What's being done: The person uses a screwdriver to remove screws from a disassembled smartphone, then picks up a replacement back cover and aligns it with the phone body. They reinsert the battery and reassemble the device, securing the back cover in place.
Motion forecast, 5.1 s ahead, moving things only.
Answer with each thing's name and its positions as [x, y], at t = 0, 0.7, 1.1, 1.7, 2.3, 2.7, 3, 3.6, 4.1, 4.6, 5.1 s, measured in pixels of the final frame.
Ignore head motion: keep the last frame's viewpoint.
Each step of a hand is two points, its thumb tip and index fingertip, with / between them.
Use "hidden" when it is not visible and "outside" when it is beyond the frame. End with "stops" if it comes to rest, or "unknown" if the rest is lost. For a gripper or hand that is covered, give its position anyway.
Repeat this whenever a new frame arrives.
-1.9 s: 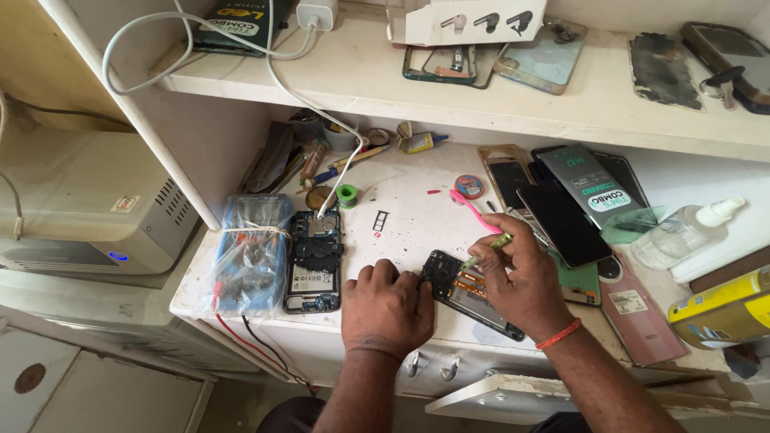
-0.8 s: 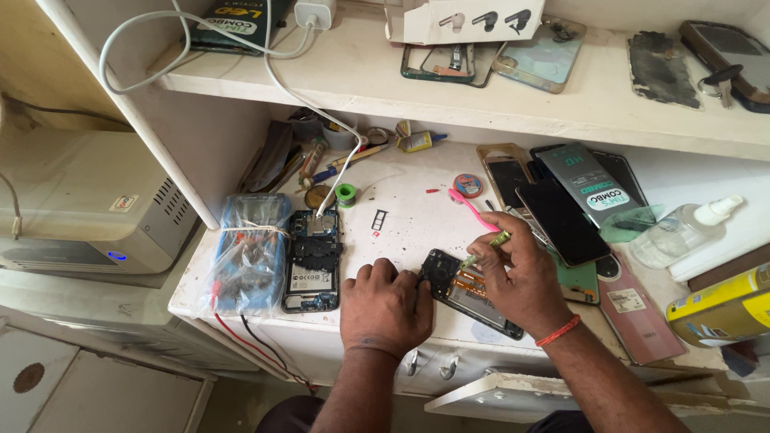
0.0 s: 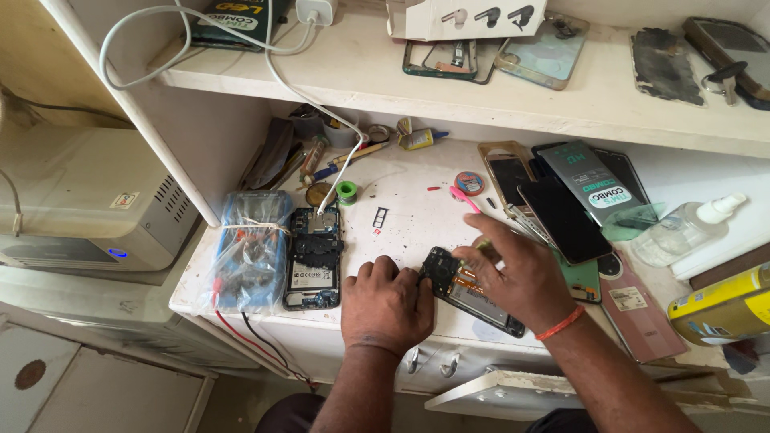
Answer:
green precision screwdriver: [476, 255] [469, 244] [468, 244] [472, 242] [467, 242] [475, 239] [472, 247] [475, 239] stops
right hand: [461, 254]/[469, 218] [454, 253]/[452, 219] [449, 260]/[455, 221] [455, 251]/[453, 199] [465, 245]/[453, 202] [451, 242]/[470, 217] [456, 247]/[450, 226] [451, 248]/[469, 208] [463, 255]/[459, 206] [465, 245]/[461, 194] [464, 240]/[460, 193]

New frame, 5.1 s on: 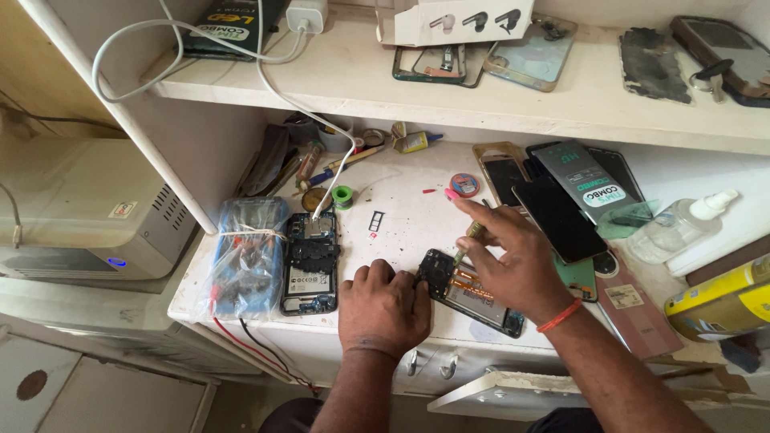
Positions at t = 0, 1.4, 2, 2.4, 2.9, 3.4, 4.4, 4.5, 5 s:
green precision screwdriver: [469, 239] [508, 213] [474, 239] [464, 242] [468, 251] [470, 253] [505, 239] [500, 237] [497, 247]
right hand: [460, 242]/[456, 195] [506, 216]/[505, 193] [466, 246]/[466, 243] [455, 249]/[456, 244] [455, 258]/[458, 253] [460, 259]/[459, 254] [520, 212]/[503, 220] [499, 222]/[506, 211] [496, 238]/[520, 215]

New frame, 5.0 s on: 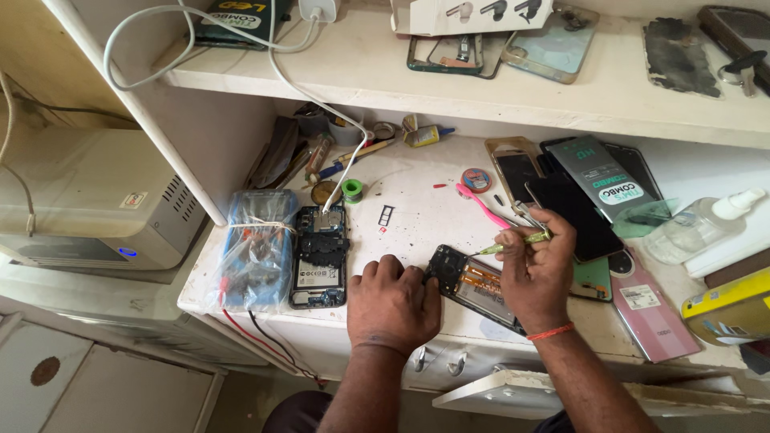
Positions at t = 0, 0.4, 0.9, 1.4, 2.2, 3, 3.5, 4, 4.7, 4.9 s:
green precision screwdriver: [508, 244] [508, 244] [503, 242] [479, 239] [476, 233] [484, 229] [479, 230] [508, 212] [512, 259] [511, 248]
opened smartphone with orange flex cable: [482, 290] [482, 290] [482, 290] [482, 290] [482, 290] [482, 290] [482, 290] [482, 290] [480, 284] [478, 270]
right hand: [507, 235]/[532, 212] [504, 235]/[527, 214] [498, 230]/[519, 209] [470, 238]/[469, 204] [464, 239]/[465, 206] [464, 234]/[474, 195] [468, 238]/[468, 203] [498, 219]/[499, 183] [480, 312]/[520, 261] [478, 280]/[497, 260]

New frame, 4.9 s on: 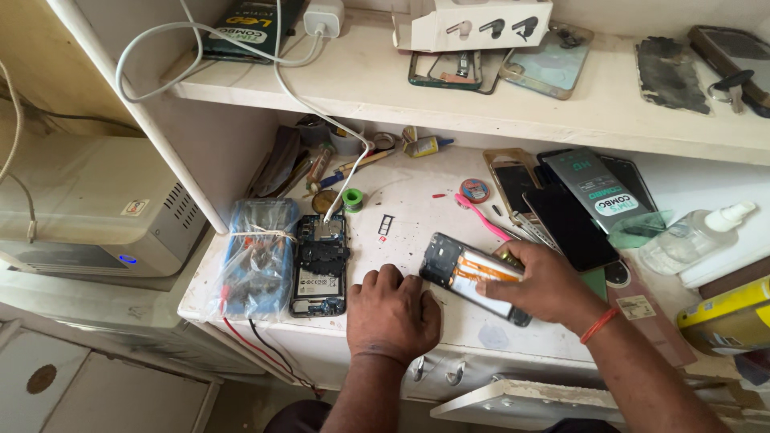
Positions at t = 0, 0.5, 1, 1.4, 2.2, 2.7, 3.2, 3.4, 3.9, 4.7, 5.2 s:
green precision screwdriver: [509, 257] [493, 237] [501, 239] [510, 239] [504, 281] [509, 269] [498, 258] [491, 258] [489, 257] [478, 255] [477, 252]
opened smartphone with orange flex cable: [476, 279] [478, 224] [481, 222] [483, 223] [474, 302] stops
right hand: [476, 289]/[495, 269] [495, 238]/[495, 232] [499, 233]/[497, 228] [499, 237]/[504, 234] [477, 302]/[488, 295] [494, 271]/[497, 270] [501, 251]/[502, 247] [489, 252]/[492, 250] [486, 251]/[489, 249] [469, 262]/[477, 216] [476, 259]/[472, 210]

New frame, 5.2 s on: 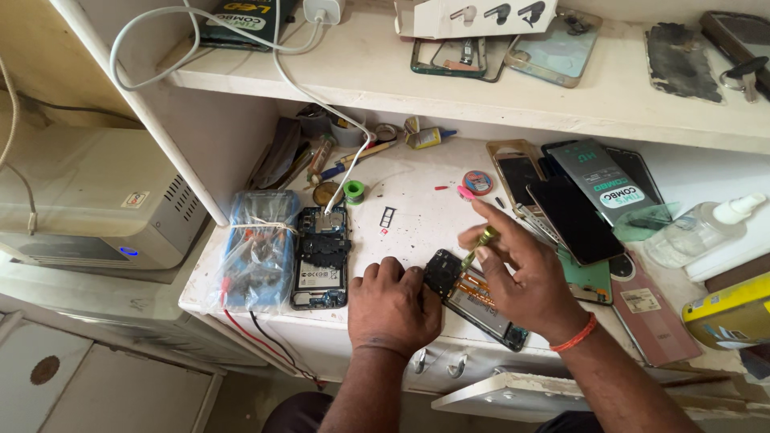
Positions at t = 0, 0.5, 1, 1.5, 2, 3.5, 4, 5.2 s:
green precision screwdriver: [480, 244] [476, 248] [503, 232] [459, 274] [451, 270] [449, 273] [466, 268] [496, 226]
right hand: [478, 252]/[475, 203] [471, 251]/[466, 209] [498, 236]/[506, 192] [463, 277]/[458, 270] [459, 282]/[466, 268] [464, 282]/[466, 270] [461, 279]/[461, 273] [489, 234]/[496, 230]

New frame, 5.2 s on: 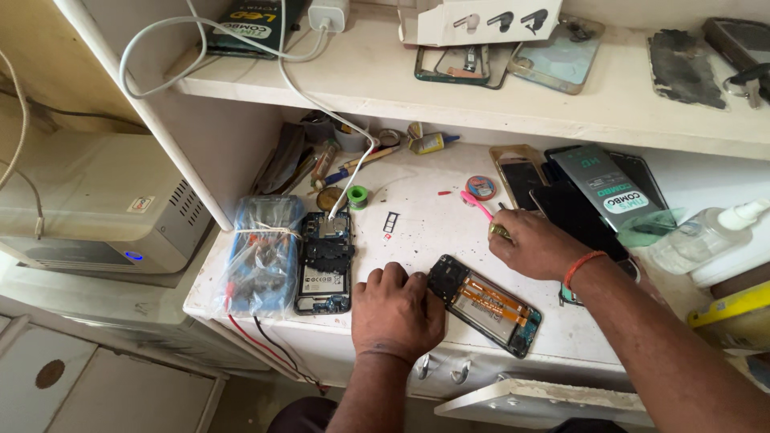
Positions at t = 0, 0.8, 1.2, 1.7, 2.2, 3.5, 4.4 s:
green precision screwdriver: [499, 231] [496, 257] [517, 253] [500, 262] [493, 248] [473, 175] [464, 176]
right hand: [492, 239]/[499, 235] [489, 263]/[479, 257] [512, 260]/[500, 251] [491, 269]/[488, 265] [491, 250]/[492, 247] [465, 184]/[468, 183] [458, 186]/[460, 189]

